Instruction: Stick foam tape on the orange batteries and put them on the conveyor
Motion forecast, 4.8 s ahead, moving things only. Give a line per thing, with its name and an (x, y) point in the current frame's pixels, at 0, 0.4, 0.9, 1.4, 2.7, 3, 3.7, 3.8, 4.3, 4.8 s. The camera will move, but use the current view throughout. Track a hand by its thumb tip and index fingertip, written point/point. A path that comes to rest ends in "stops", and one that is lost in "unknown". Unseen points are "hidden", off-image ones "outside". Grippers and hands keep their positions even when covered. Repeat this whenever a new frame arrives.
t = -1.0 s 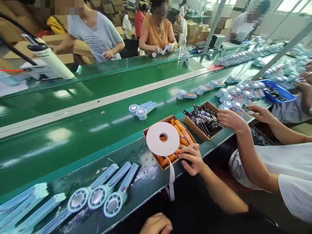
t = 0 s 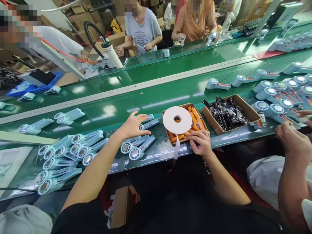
white foam tape roll: (177, 120) (178, 119) (163, 123) (160, 125) (158, 140) (161, 141) (151, 150) (153, 150) (152, 137) (151, 133)
light blue fan housing: (144, 118) (136, 121) stops
light blue fan housing: (148, 125) (140, 128) stops
orange battery: hidden hidden hidden hidden (179, 143) (173, 147) (168, 155) (168, 155) (185, 144) (178, 142)
left hand: (150, 132)/(149, 119) (173, 133)/(179, 123) (163, 138)/(167, 126) (162, 139)/(162, 128) (170, 153)/(158, 139) (175, 158)/(165, 136) (165, 163)/(162, 146) (166, 161)/(164, 144) (151, 152)/(154, 142) (157, 149)/(157, 138)
right hand: (191, 138)/(187, 138) (190, 139)/(188, 139) (182, 138)/(184, 130) (176, 134)/(177, 128) (172, 145)/(174, 147) (171, 147)/(172, 141) (176, 150)/(174, 144) (170, 158)/(173, 144) (182, 144)/(183, 132) (175, 143)/(176, 134)

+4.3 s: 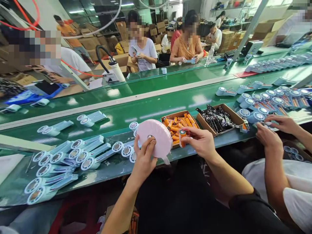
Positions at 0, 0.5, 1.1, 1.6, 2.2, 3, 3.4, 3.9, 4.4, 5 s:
white foam tape roll: (154, 138) (153, 135) (150, 130) (156, 133) (174, 129) (173, 128) (173, 128) (173, 128) (173, 126) (157, 126)
light blue fan housing: (136, 125) (136, 125) (136, 125) (136, 125) (136, 125) (146, 115) (152, 113) (155, 115) (158, 110) (158, 110)
orange battery: (182, 138) (176, 140) (172, 161) (186, 131) (210, 126) (204, 121) (158, 108) (158, 115) (163, 112) (163, 112)
left hand: (152, 152)/(156, 140) (157, 149)/(158, 138) (157, 142)/(158, 132) (170, 144)/(162, 134) (164, 127)/(164, 118) (144, 118)/(146, 117) (150, 111)/(151, 111) (152, 109)/(154, 111) (167, 127)/(172, 118) (155, 137)/(158, 126)
right hand: (180, 139)/(181, 130) (174, 140)/(175, 133) (168, 162)/(168, 160) (183, 133)/(183, 126) (212, 123)/(215, 114) (198, 122)/(204, 113) (153, 109)/(153, 106) (156, 116)/(154, 114) (174, 108)/(174, 109) (174, 147)/(175, 141)

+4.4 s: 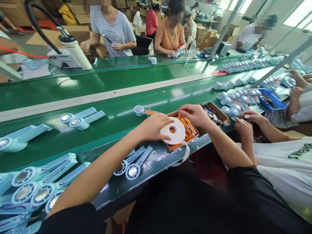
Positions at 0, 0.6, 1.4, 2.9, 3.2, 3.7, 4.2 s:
white foam tape roll: (173, 130) (158, 133) (154, 138) (169, 132) (171, 131) (169, 134) (166, 136)
orange battery: hidden hidden (184, 124) (191, 132) (192, 132) (191, 138) (190, 140)
left hand: (168, 133)/(171, 121) (158, 147)/(163, 135) (154, 152)/(160, 140) (168, 147)/(178, 136) (170, 147)/(182, 135) (163, 147)/(177, 137) (163, 151)/(173, 139)
right hand: (178, 112)/(175, 113) (182, 155)/(179, 148) (180, 129)/(176, 127) (188, 136)/(183, 126) (190, 137)/(184, 127) (190, 141)/(186, 131) (187, 142)/(185, 134)

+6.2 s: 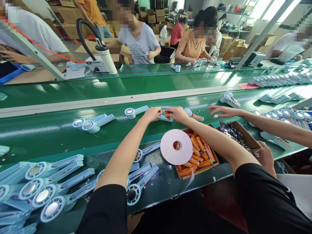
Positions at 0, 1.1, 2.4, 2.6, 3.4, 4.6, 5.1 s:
white foam tape roll: (176, 146) (176, 147) (168, 160) (168, 158) (186, 152) stops
light blue fan housing: (163, 117) (191, 115) stops
light blue fan housing: (135, 112) (135, 112) (135, 112) (135, 112) (135, 112) (162, 116) (166, 114)
orange battery: (168, 114) (196, 118) stops
orange battery: hidden hidden (221, 170) (212, 176) (268, 170) (168, 114) (169, 114)
left hand: (160, 113)/(161, 114) (168, 163)/(178, 152) (160, 176)/(176, 167) (159, 175)/(176, 166) (178, 125)/(176, 121) (161, 111)/(162, 112) (164, 110)/(164, 111)
right hand: (167, 115)/(164, 112) (193, 166)/(192, 158) (203, 165)/(197, 150) (198, 169)/(198, 169) (243, 157)/(244, 146) (167, 118)/(165, 115) (167, 116)/(166, 116)

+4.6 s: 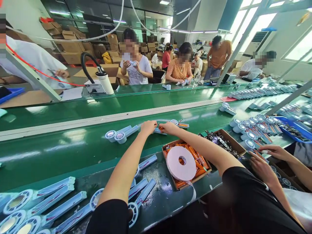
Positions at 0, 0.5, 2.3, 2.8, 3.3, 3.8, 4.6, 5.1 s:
white foam tape roll: (181, 162) (181, 162) (151, 158) (152, 170) (158, 174) (160, 173) (171, 163) (176, 162)
light blue fan housing: (156, 130) (160, 128) (188, 140) stops
light blue fan housing: (126, 135) (126, 135) (126, 135) (126, 135) (126, 135) (126, 135) (126, 135) (160, 129)
orange battery: (161, 128) (162, 128) (192, 141) stops
orange battery: hidden hidden hidden hidden (194, 174) (187, 172) (233, 147) (228, 169)
left hand: (155, 126)/(155, 127) (157, 125)/(158, 126) (148, 178)/(153, 162) (158, 190)/(154, 171) (150, 198)/(162, 177) (153, 194)/(167, 177) (179, 191)/(180, 170) (161, 132)/(161, 131)
right hand: (161, 131)/(159, 129) (161, 130)/(159, 130) outside (175, 156)/(170, 155) (191, 179)/(183, 163) (185, 183)/(179, 167) (243, 149)/(243, 141) (233, 169)/(241, 169)

